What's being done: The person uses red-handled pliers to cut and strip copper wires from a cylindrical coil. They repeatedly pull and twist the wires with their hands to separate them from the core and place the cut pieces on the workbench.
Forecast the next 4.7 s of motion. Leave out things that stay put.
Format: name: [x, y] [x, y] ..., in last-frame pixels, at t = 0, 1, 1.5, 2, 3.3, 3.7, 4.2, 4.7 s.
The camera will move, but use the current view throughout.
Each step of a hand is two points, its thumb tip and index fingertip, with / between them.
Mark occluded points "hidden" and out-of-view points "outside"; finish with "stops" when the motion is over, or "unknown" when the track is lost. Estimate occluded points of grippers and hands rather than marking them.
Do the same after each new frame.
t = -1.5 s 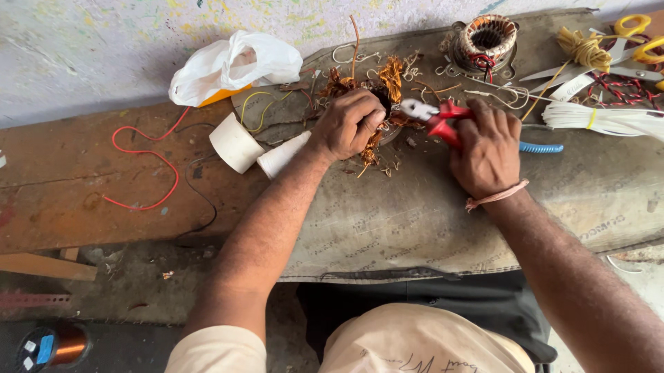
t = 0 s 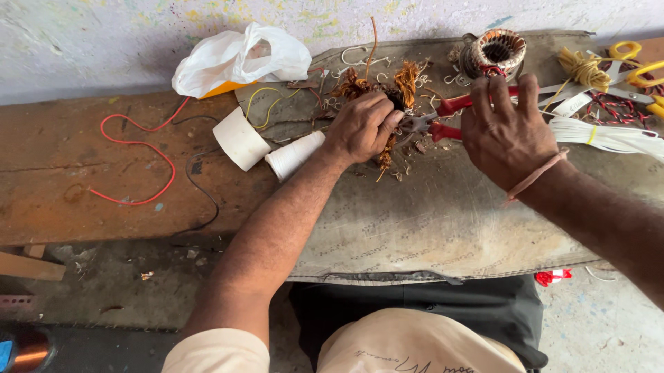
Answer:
red-handled pliers: [440, 119] [438, 116] [435, 111] [433, 112] [436, 117] [436, 118] [437, 126] [455, 117]
left hand: [400, 112]/[383, 119] [401, 112]/[387, 118] [399, 111]/[387, 117] [398, 111]/[387, 115] [401, 110]/[388, 116] [400, 110]/[387, 116] [399, 111]/[387, 118] [397, 116]/[404, 110]
right hand: [467, 135]/[486, 115] [470, 121]/[478, 97] [463, 118]/[453, 99] [460, 120]/[448, 104] [462, 129]/[439, 103] [457, 124]/[464, 95] [457, 132]/[466, 116] [437, 137]/[455, 124]

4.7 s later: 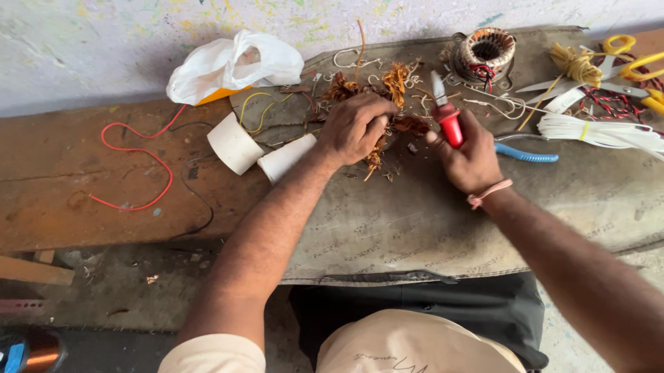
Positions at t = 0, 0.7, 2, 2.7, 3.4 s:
red-handled pliers: [446, 114] [441, 121] [433, 126] [435, 118] [425, 103]
left hand: [387, 115]/[394, 108] [394, 125]/[382, 121] [385, 109]/[384, 103] [383, 113]/[390, 112] [379, 113]/[383, 114]
right hand: [428, 134]/[447, 122] [425, 143]/[447, 129] [422, 148]/[443, 133] [458, 128]/[460, 114] [455, 109]/[420, 90]

